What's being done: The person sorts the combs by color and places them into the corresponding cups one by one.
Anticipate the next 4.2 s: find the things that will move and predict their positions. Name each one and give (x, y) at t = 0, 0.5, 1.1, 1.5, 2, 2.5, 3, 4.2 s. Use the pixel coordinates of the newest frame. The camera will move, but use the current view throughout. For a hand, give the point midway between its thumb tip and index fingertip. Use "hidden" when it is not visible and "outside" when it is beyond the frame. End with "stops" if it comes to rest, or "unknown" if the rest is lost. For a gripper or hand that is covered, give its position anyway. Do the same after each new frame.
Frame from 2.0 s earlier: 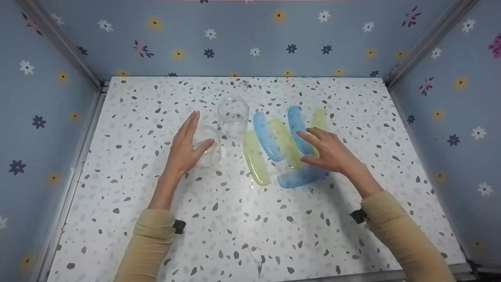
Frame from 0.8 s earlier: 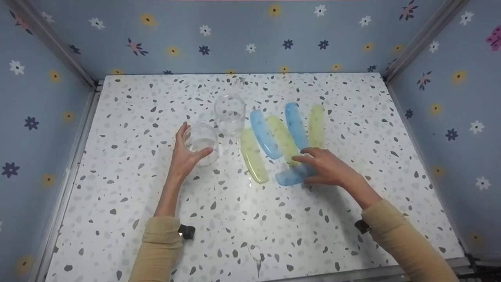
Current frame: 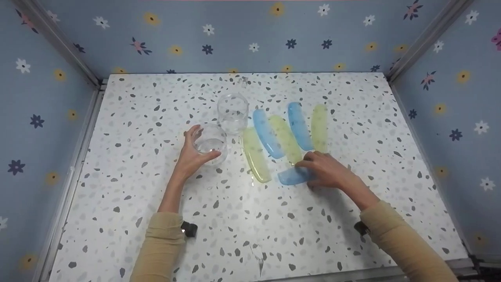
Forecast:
clear plastic cup: (211, 145) (213, 145) (216, 145) (216, 144) (216, 143) (216, 144) (216, 144) (224, 145)
blue plastic comb: (302, 175) (302, 176) (301, 176) (299, 168) (296, 152) (291, 141) (278, 131) (235, 115)
left hand: (204, 135) (208, 135) (210, 136) (211, 136) (210, 136) (210, 136) (209, 136) (219, 137)
right hand: (297, 172) (296, 172) (296, 172) (294, 166) (290, 150) (286, 140) (273, 130) (230, 114)

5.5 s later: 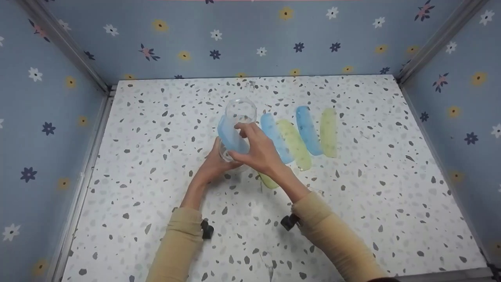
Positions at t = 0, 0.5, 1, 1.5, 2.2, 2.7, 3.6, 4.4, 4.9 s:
blue plastic comb: (231, 136) (224, 145) stops
right hand: (227, 136) (231, 138) (248, 131) (261, 129) (266, 134) (268, 136) (270, 136) (270, 136) (275, 135)

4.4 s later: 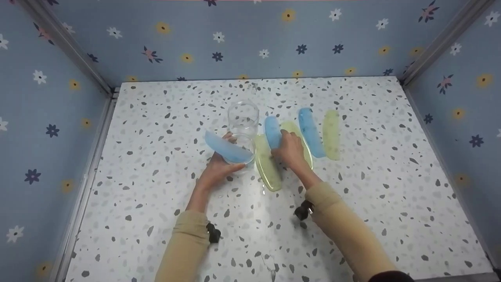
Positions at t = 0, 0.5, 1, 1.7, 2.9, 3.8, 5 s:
blue plastic comb: (275, 139) (279, 134) (284, 128) (287, 116) (275, 114) (245, 118) (227, 148)
right hand: (272, 138) (277, 137) (280, 132) (283, 122) (269, 113) (238, 119) (237, 130)

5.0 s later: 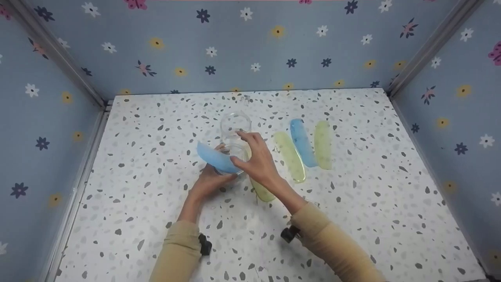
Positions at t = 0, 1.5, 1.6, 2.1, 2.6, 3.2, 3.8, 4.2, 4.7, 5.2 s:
right hand: (229, 141) (271, 133) (274, 132) (284, 132) (296, 128) (298, 133) (297, 137) (297, 141) stops

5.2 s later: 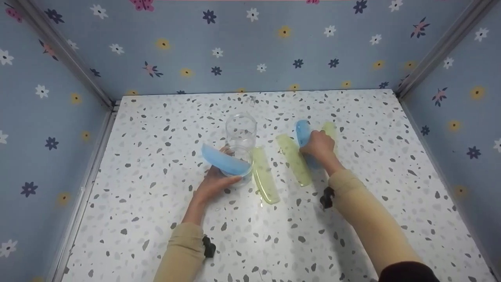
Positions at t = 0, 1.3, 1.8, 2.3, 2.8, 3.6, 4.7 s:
blue plastic comb: (305, 139) (303, 120) (300, 113) (294, 111) (286, 108) (264, 109) (234, 128)
right hand: (301, 143) (301, 124) (296, 119) (291, 117) (283, 116) (261, 117) (230, 134)

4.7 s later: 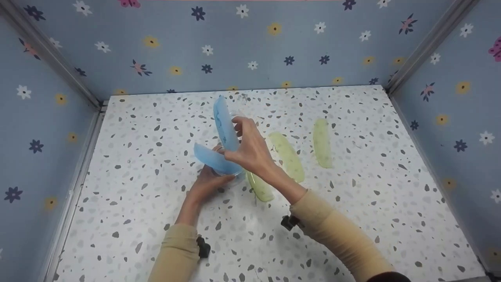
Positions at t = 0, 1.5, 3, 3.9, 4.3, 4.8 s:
clear plastic cup: (229, 164) (228, 161) hidden (200, 153) (196, 152) (192, 151)
blue plastic comb: (217, 161) (215, 160) hidden (180, 153) (178, 152) (173, 151)
blue plastic comb: (218, 160) (216, 158) hidden (182, 150) (179, 150) (174, 148)
blue plastic comb: (225, 127) (215, 153) hidden (183, 147) (180, 147) (175, 146)
yellow-green plastic comb: (259, 184) (259, 184) (259, 184) (259, 171) stops
right hand: (222, 132) (222, 143) (246, 149) (249, 163) (248, 165) (251, 168)

